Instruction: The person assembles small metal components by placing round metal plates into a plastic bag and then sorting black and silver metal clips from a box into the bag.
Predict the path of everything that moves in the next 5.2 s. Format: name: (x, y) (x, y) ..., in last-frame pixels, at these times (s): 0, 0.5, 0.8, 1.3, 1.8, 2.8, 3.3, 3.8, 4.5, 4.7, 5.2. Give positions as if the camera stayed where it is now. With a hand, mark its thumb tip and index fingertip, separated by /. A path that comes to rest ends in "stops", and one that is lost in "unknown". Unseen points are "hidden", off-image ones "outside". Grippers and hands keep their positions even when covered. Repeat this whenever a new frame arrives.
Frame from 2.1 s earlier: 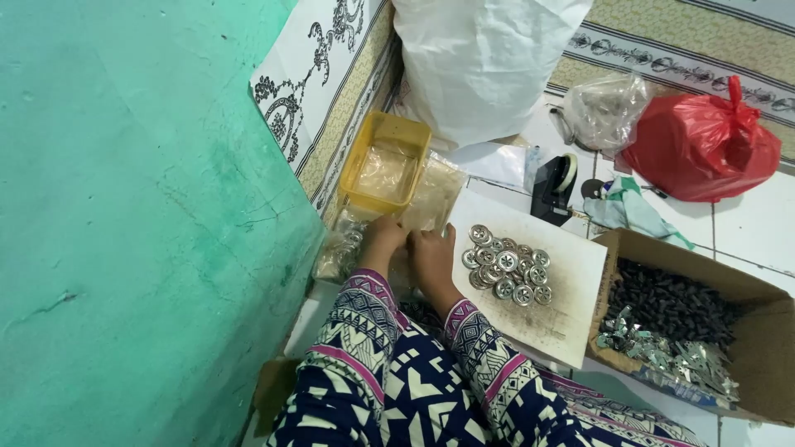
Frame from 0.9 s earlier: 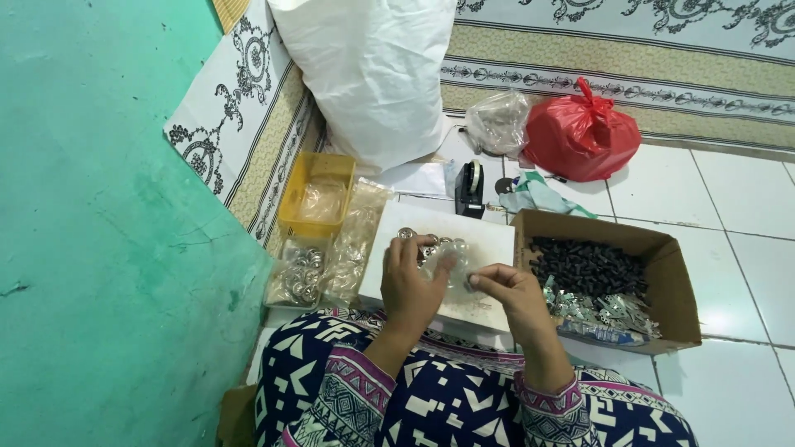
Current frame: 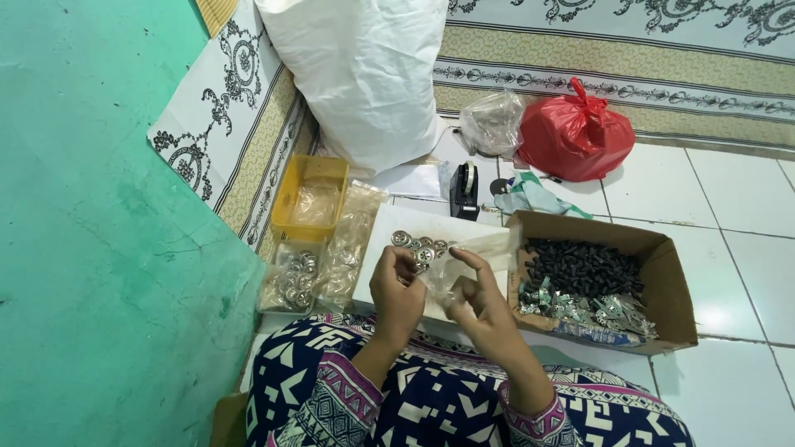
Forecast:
small clear plastic bag: (462, 267) (470, 255) (453, 262) (422, 237) (405, 245) (420, 273) (419, 266) (427, 274) (422, 277) stops
left hand: (413, 278)/(412, 268) (450, 298)/(454, 304) (468, 324)/(458, 295) (410, 258)/(402, 244) (399, 242)/(388, 230) (406, 285)/(415, 275) (409, 281)/(414, 267) (415, 284)/(421, 272) (419, 277)/(420, 255) (422, 273)/(421, 248) (420, 273)/(430, 249)
right hand: (447, 304)/(453, 252) (483, 280)/(500, 236) (472, 277)/(501, 230) (416, 263)/(445, 199) (422, 259)/(424, 199) (427, 290)/(438, 253) (442, 276)/(446, 259) (445, 273)/(443, 262) (423, 263)/(423, 249) (424, 267)/(424, 251) (432, 283)/(425, 259)

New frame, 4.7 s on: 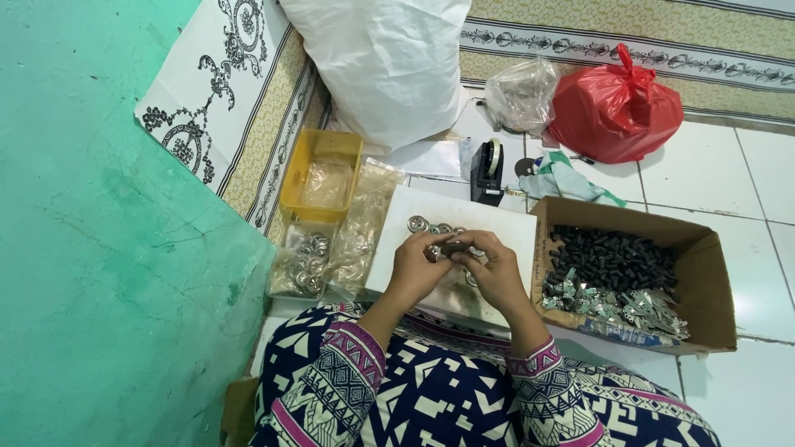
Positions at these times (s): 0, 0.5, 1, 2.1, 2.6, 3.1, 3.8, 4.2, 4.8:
bunch of round metal plates: (450, 246) (450, 248) (452, 249) (445, 239) (445, 239) (445, 239) (459, 242) (465, 236) (450, 248)
left hand: (450, 265)/(450, 238) (448, 265)/(460, 239) (449, 264)/(461, 233) (442, 266)/(457, 260) (438, 268)/(448, 258) (441, 273)/(439, 259) (438, 269)/(453, 255) (448, 270)/(454, 246) (446, 264)/(447, 244)
right hand: (453, 259)/(454, 242) (461, 277)/(454, 251) (469, 267)/(469, 225) (461, 261)/(464, 237) (480, 294)/(492, 251) (464, 270)/(461, 238) (473, 266)/(475, 250) (468, 238)/(479, 226) (445, 255)/(454, 239)

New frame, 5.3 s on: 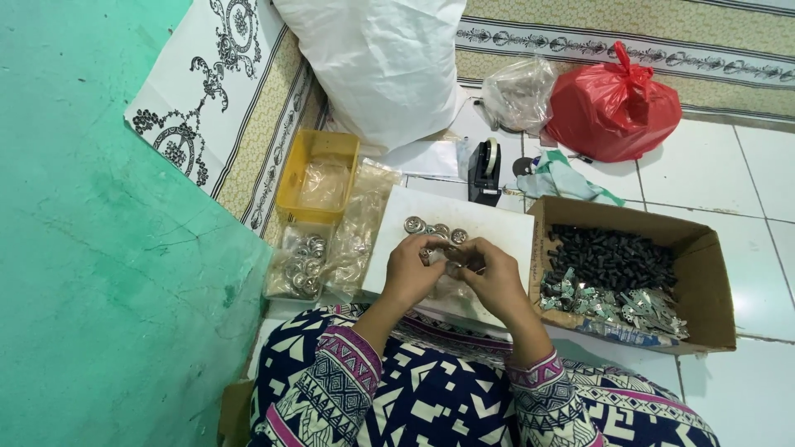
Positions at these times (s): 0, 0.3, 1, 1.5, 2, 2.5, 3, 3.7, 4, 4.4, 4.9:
small clear plastic bag: (448, 274) (447, 271) (433, 270) (436, 272) (440, 264) (438, 264) (442, 262) (436, 266) (437, 270) (439, 271) (439, 260)
bunch of round metal plates: (448, 251) (437, 237) (437, 237) (448, 242) (450, 242) (461, 243) (483, 228) (441, 244) (442, 250) (438, 253) (439, 271)
left hand: (442, 266)/(443, 244) (434, 268)/(445, 250) (418, 265)/(430, 254) (425, 267)/(438, 256) (431, 266)/(443, 243) (431, 265)/(439, 237) (438, 267)/(445, 234) (428, 258)/(437, 223) (431, 261)/(446, 232) (433, 260)/(445, 230) (429, 258)/(431, 224)
right hand: (449, 275)/(457, 255) (452, 279)/(452, 245) (440, 268)/(435, 226) (438, 254)/(443, 229) (439, 254)/(444, 239) (462, 254)/(467, 235) (495, 235)/(504, 219) (438, 257)/(445, 238) (442, 263)/(447, 239) (451, 261)/(451, 221) (450, 252)/(453, 228)

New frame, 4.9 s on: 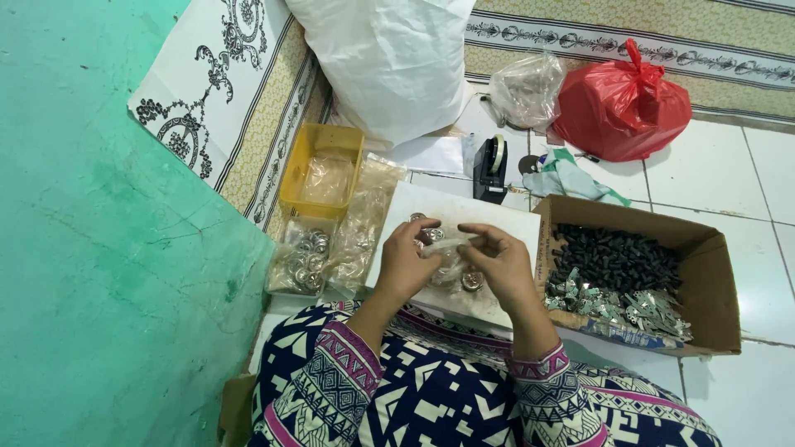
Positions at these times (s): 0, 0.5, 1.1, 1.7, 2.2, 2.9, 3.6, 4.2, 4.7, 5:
small clear plastic bag: (446, 260) (439, 257) (447, 258) (439, 262) (425, 254) (412, 247) (437, 253) (434, 245) (426, 250) (425, 242)
bunch of round metal plates: (447, 271) (443, 272) (445, 273) (442, 273) (429, 268) (414, 256) (439, 263) (437, 261) (429, 260) (430, 259)
left hand: (436, 257)/(438, 223) (432, 249)/(425, 238) (435, 258)/(432, 238) (426, 244)/(430, 230) (411, 239)/(407, 232) (399, 225)/(403, 225) (423, 235)/(426, 229) (425, 224)/(424, 219) (417, 214)/(418, 215) (411, 211)/(410, 211)
right hand: (457, 251)/(461, 228) (473, 284)/(454, 253) (477, 279)/(475, 258) (443, 248)/(450, 229) (441, 230)/(439, 219) (441, 259)/(437, 247) (472, 277)/(465, 256) (472, 251)/(479, 232) (428, 238)/(425, 207) (457, 215)/(459, 201)

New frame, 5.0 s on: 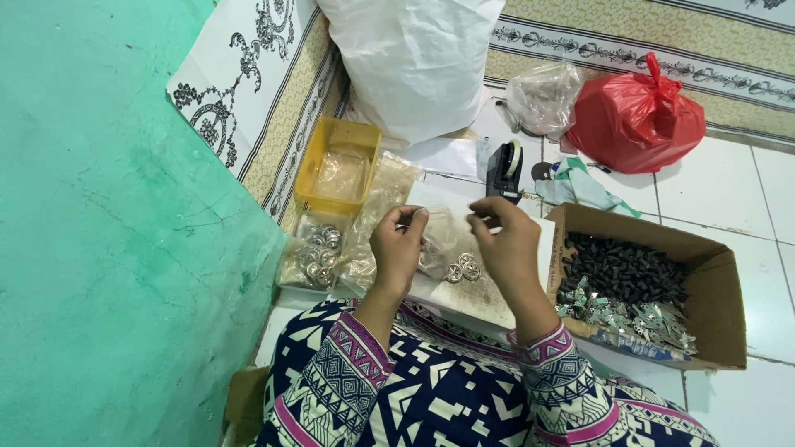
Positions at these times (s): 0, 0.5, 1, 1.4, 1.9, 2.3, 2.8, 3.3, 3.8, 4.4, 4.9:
small clear plastic bag: (437, 246) (433, 237) (437, 247) (437, 250) (433, 250) (454, 256) (463, 259) (471, 255) (487, 261) (474, 271) (469, 258)
bunch of round metal plates: (441, 263) (434, 258) (434, 263) (433, 263) (431, 264) (444, 271) (454, 273) (456, 272) (474, 287) (469, 302) (465, 288)
left hand: (425, 214)/(423, 214) (426, 212)/(426, 211) (431, 213)/(429, 214) (429, 212)/(429, 212) (422, 209)/(423, 211) (439, 230)/(441, 221) (442, 232)/(451, 223) (448, 299)/(447, 261) (486, 309)/(461, 273) (490, 258)/(460, 255) (460, 228)/(451, 222)
right hand: (471, 221)/(473, 206) (447, 283)/(449, 262) (465, 273)/(472, 263) (457, 207)/(473, 197) (440, 226)/(447, 211) (487, 248)/(480, 233) (486, 261)/(482, 243) (498, 258)/(497, 247) (523, 243)/(531, 231) (509, 210)/(515, 207) (506, 211)/(503, 211)

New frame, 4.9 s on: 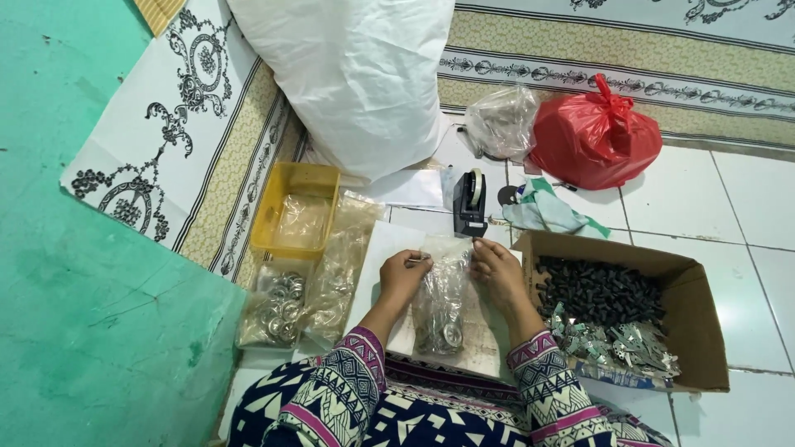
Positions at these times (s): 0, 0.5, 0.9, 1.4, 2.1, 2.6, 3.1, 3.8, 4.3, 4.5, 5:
small clear plastic bag: (442, 296) (444, 298) (444, 304) (442, 305) (441, 316) (443, 324) (441, 319) (437, 319) (436, 317) (438, 315) (444, 314)
left hand: (431, 264)/(422, 257) (436, 264)/(428, 248) (421, 269)/(436, 264) (418, 261)/(427, 252) (423, 290)/(426, 279) (432, 318)/(447, 293) (432, 340)/(437, 297) (445, 339)/(439, 292) (424, 291)/(423, 274) (422, 286)/(422, 274) (437, 296)/(429, 274)
right hand: (475, 245)/(473, 242) (453, 274)/(458, 250) (477, 271)/(466, 261) (458, 278)/(462, 256) (464, 301)/(463, 290) (449, 316)/(449, 294) (442, 328)/(441, 296) (441, 321)/(442, 289) (445, 313)/(446, 300) (475, 261)/(475, 245) (486, 214)/(494, 200)

